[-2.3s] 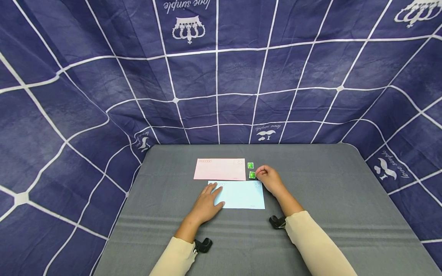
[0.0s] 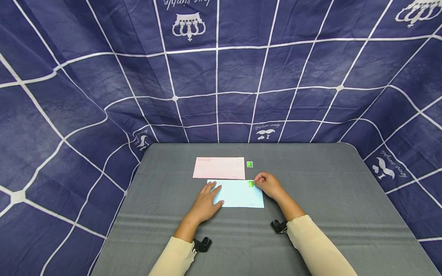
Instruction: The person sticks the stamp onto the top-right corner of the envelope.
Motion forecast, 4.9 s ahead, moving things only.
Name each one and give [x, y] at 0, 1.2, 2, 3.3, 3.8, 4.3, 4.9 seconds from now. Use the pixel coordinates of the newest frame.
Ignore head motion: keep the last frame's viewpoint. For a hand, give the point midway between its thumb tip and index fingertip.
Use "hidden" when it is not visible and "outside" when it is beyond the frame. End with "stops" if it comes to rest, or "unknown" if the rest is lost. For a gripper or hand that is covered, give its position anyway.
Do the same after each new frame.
right hand: [254, 183] [254, 184] [254, 182] [255, 178] [254, 172] [253, 170] [252, 167]

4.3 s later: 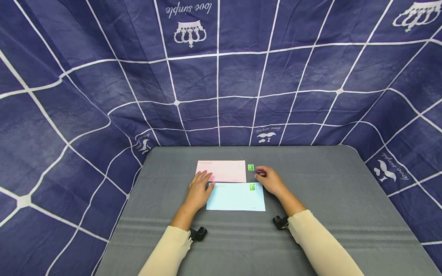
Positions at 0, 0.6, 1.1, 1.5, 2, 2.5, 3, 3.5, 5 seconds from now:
right hand: [254, 173] [253, 170] [254, 168] [254, 168] [253, 168] [253, 169] [255, 170] [254, 169] [247, 167]

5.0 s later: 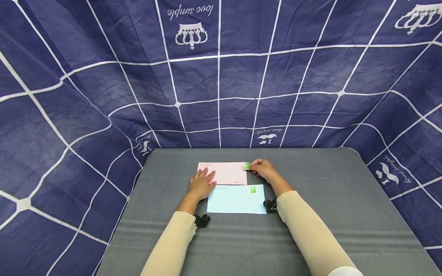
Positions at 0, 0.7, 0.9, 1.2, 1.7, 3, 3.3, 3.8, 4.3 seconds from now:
green postage stamp: [247, 166] [241, 165] [240, 165] [239, 165] stops
right hand: [248, 169] [243, 168] [242, 168] [240, 168] [239, 168] stops

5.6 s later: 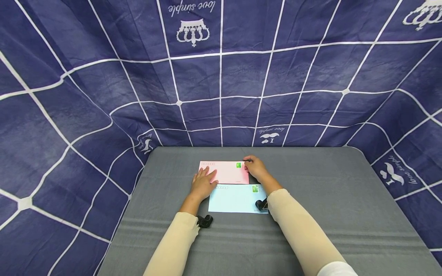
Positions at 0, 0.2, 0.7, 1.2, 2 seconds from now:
left hand: [214, 177] [214, 178] [210, 173] [207, 170] [207, 168]
right hand: [243, 162] [244, 162] [248, 161] [251, 160] [260, 160]

